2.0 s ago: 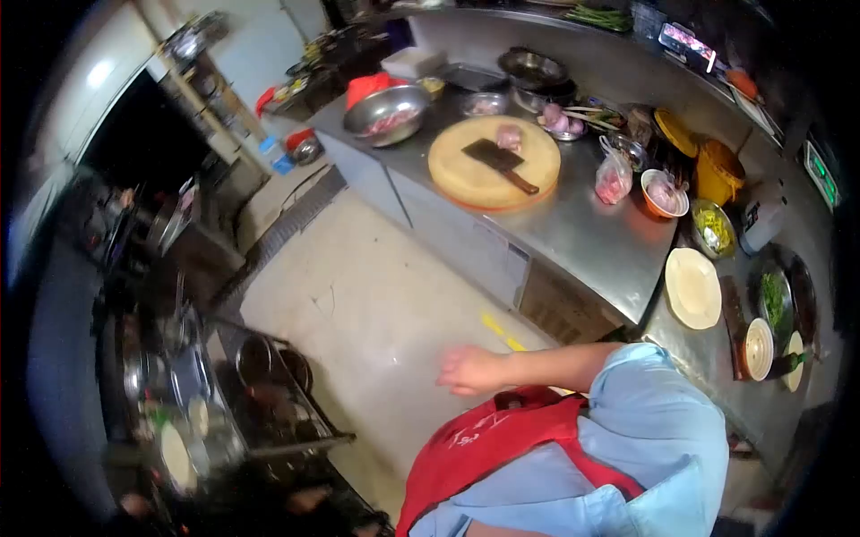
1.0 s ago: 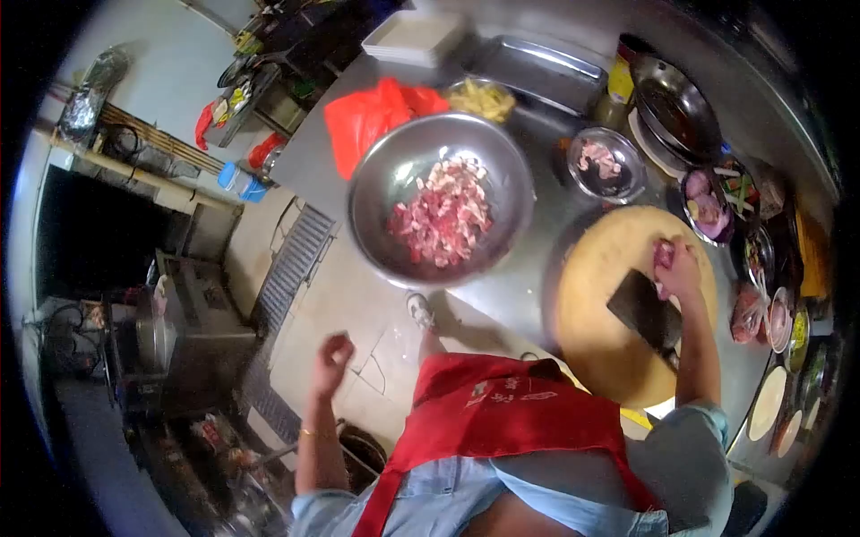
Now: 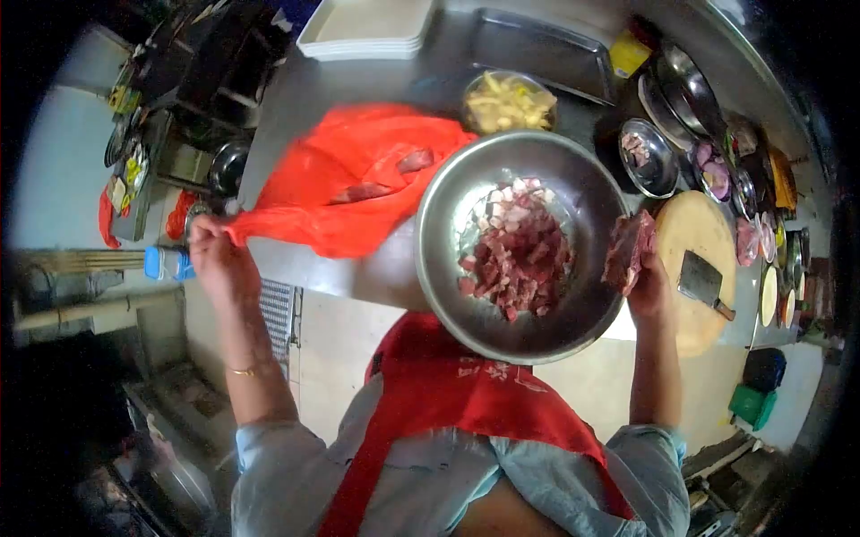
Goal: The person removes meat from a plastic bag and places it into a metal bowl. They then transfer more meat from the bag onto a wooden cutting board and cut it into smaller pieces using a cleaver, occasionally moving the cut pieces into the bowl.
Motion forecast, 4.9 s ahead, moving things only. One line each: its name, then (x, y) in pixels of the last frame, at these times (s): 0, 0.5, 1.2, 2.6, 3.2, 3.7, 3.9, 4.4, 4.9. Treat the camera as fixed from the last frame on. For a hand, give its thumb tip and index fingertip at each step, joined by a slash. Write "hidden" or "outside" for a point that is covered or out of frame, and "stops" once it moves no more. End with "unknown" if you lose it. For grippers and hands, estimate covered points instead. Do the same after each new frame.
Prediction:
small chunk of raw meat: (628, 250) (356, 257) (316, 140) hidden hidden hidden hidden hidden hidden
red plastic bag: (352, 177) (324, 199) (316, 177) (314, 177) (345, 194) (351, 192) (349, 179) (349, 164) (349, 164)
large slab of raw meat: (383, 179) (383, 179) (383, 179) (310, 205) (333, 253) (298, 248) (322, 221) (327, 220) (364, 214)
left hand: (224, 227)/(213, 225) (270, 260)/(260, 237) (272, 199)/(272, 158) (305, 287)/(313, 269) (290, 253)/(292, 244) (280, 235)/(287, 227) (278, 223)/(286, 210) (300, 239)/(342, 245) (346, 262)/(345, 218)
right hand: (650, 252)/(631, 219) (421, 261)/(400, 218) (356, 135)/(363, 110) (337, 278)/(319, 249) (346, 318)/(332, 311) (328, 285)/(325, 273) (354, 175)/(353, 170) (339, 269)/(332, 260) (415, 323)/(403, 299)

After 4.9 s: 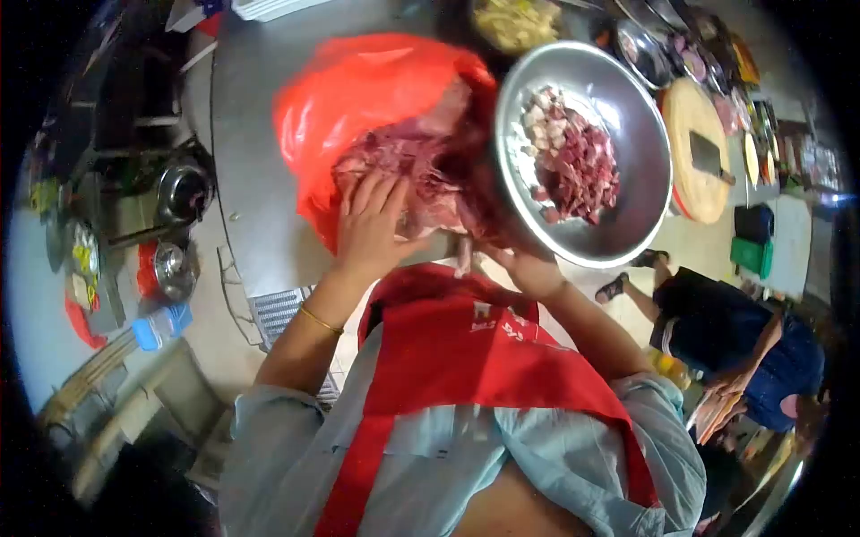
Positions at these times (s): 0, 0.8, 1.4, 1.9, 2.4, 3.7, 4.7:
large slab of raw meat: (414, 168) (421, 170) (396, 145) (426, 157) (420, 156) (404, 161) (413, 169)
cleaver with wooden handle: (708, 157) (708, 157) (701, 152) (703, 154) (696, 150) (491, 227) (540, 269)
left hand: (418, 230)/(402, 180) (446, 243)/(429, 200) (402, 164)/(391, 153) (461, 197)/(465, 168) (483, 189)/(480, 146) (446, 211)/(421, 187) (458, 233)/(473, 211)
right hand: (500, 265)/(480, 245) (705, 190)/(718, 178) (701, 170)/(705, 156) (722, 186)/(722, 172) (718, 178)/(718, 162) (537, 294)/(545, 266) (550, 333)/(558, 311)

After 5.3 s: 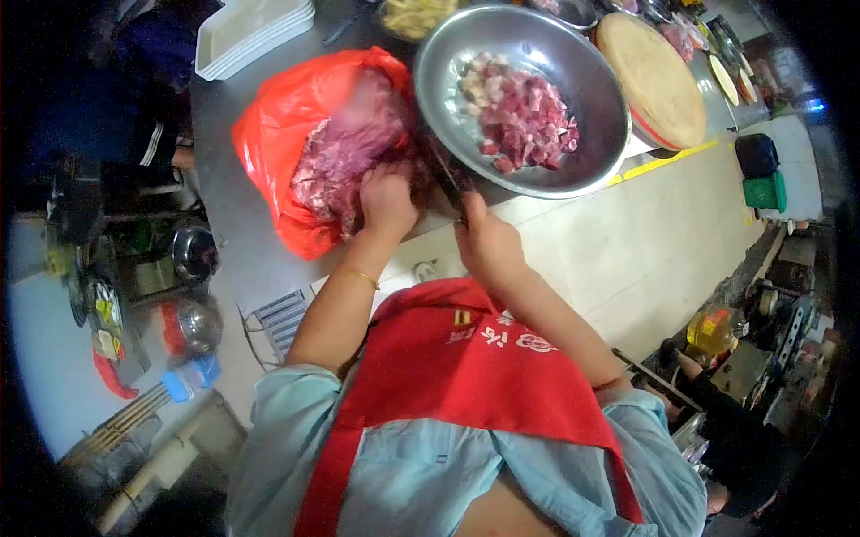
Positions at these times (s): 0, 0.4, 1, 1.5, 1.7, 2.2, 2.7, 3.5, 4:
large slab of raw meat: (356, 154) (351, 152) (354, 148) (343, 148) (332, 155) (333, 179) (334, 176) (319, 176) (331, 174)
cleaver with wooden handle: (446, 175) (424, 140) (428, 190) (353, 175) (349, 180) (395, 178) (361, 189) (322, 205) (350, 208)
left hand: (408, 192)/(408, 171) (411, 190)/(406, 179) (391, 170)/(383, 161) (307, 192)/(301, 174) (268, 217)/(267, 211) (353, 261)/(341, 257) (313, 221)/(309, 220) (324, 236)/(305, 238) (329, 242)/(307, 242)
right hand: (463, 230)/(470, 209) (458, 214)/(467, 195) (457, 240)/(464, 221) (409, 225)/(410, 204) (401, 214)/(400, 195) (445, 220)/(443, 199) (422, 215)/(409, 193) (350, 197)/(327, 185) (375, 216)/(369, 197)

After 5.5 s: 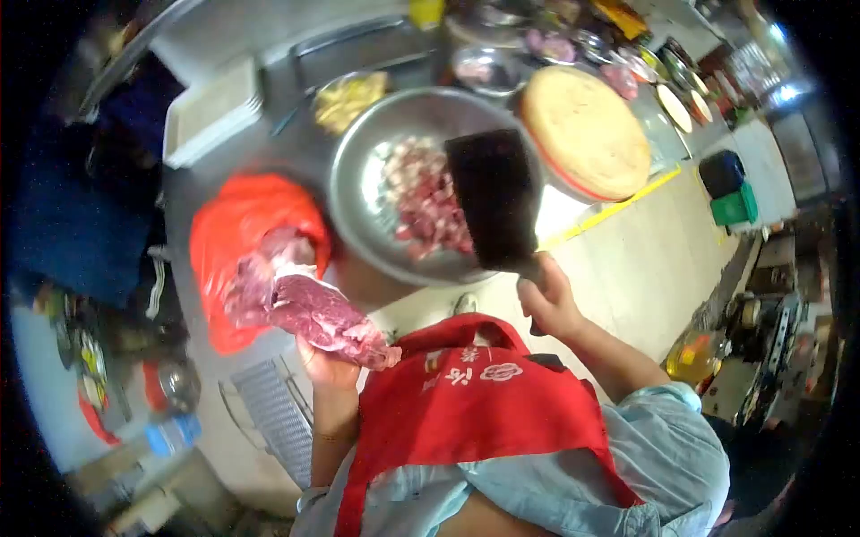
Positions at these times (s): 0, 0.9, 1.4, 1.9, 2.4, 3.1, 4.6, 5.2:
red plastic bag: (249, 248) (249, 248) (246, 248) (244, 235) (259, 241) (248, 237) (243, 232) (256, 231)
large slab of raw meat: (273, 268) (273, 268) (267, 283) (229, 266) (258, 246) (248, 250) (241, 246) (236, 240)
cleaver with wooden handle: (494, 204) (610, 128) stops
long strip of raw meat: (329, 320) (561, 121) stops
left hand: (293, 320)/(320, 293) (556, 126)/(545, 127) (249, 310)/(243, 303) (170, 250)/(169, 230) (184, 216)/(199, 208) (196, 202)/(211, 206) (209, 204)/(211, 192) (194, 193)/(204, 188)
right hand: (519, 286)/(520, 268) (635, 165)/(637, 148) (555, 125)/(548, 107) (226, 292)/(213, 280) (226, 195)/(223, 191) (220, 209)/(212, 203) (205, 172)/(209, 166) (225, 177)/(240, 165)

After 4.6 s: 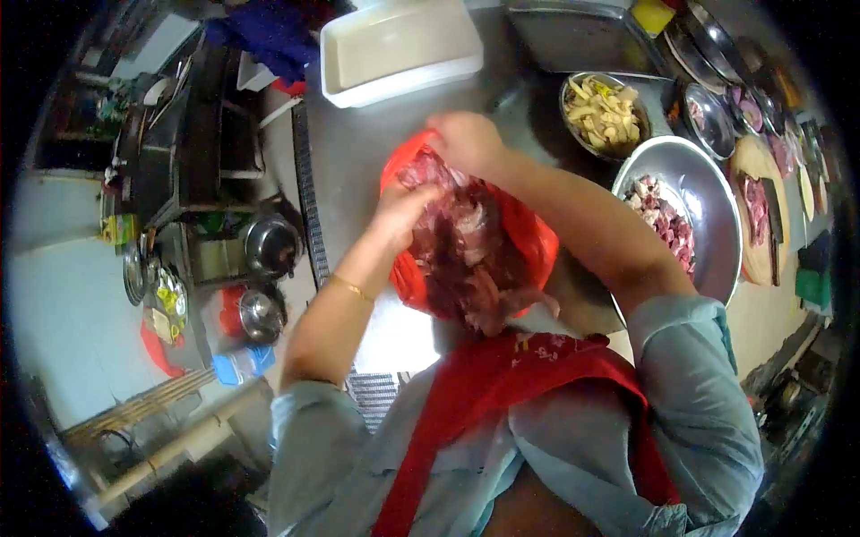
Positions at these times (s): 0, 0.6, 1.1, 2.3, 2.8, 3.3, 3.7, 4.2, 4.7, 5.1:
red plastic bag: (470, 228) (483, 229) (493, 220) (479, 238) stops
large slab of raw meat: (460, 242) (463, 236) (486, 210) (477, 233) (496, 247) (493, 281) (511, 290) (509, 249) (523, 243) (514, 236)
left hand: (439, 188)/(437, 169) (424, 171)/(430, 163) (455, 178)/(459, 154) (387, 223)/(400, 189) (455, 215)/(443, 177) (419, 271)/(404, 253) (490, 255)/(473, 229) (509, 187)/(472, 164) (510, 198)/(463, 183) (497, 196)/(460, 176)
right hand: (430, 139)/(431, 130) (457, 152)/(462, 135) (485, 140)/(485, 134) (469, 171)/(455, 166) (476, 164)/(483, 145) (532, 292)/(524, 261) (540, 302)/(534, 282) (694, 284)/(704, 267) (767, 260)/(777, 251) (767, 256)/(777, 250)

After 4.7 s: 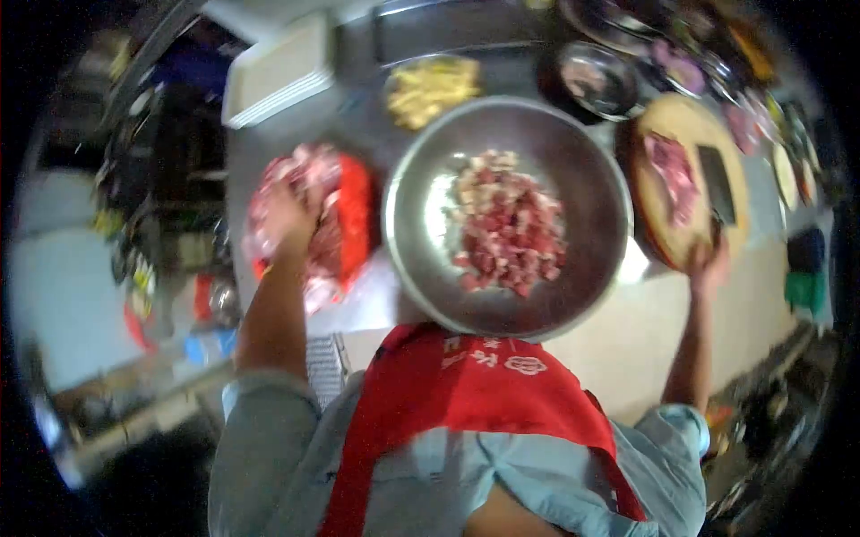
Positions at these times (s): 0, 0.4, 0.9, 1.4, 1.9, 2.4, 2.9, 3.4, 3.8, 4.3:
large slab of raw meat: (298, 222) (296, 219) (288, 211) (297, 220) (305, 222) (304, 223) (333, 200) (343, 207) (335, 208) (330, 208)
cleaver with wooden handle: (716, 191) (716, 191) (716, 191) (716, 189) (716, 193) (725, 150) (396, 154) (460, 198) (387, 208) (371, 217)
left hand: (317, 186)/(283, 180) (313, 187)/(285, 174) (308, 175)/(280, 176) (289, 186)/(271, 169) (281, 171)/(272, 161) (276, 182)/(275, 175) (334, 159)/(339, 127) (370, 154)/(379, 141) (348, 155)/(354, 144) (318, 143)/(323, 138)
right hand: (702, 244)/(718, 232) (707, 240)/(722, 233) (707, 243)/(722, 235) (707, 242)/(723, 233) (713, 230)/(723, 224) (699, 224)/(710, 209) (429, 255)/(442, 216) (467, 301)/(479, 268) (398, 273)/(409, 257) (397, 288)/(403, 263)

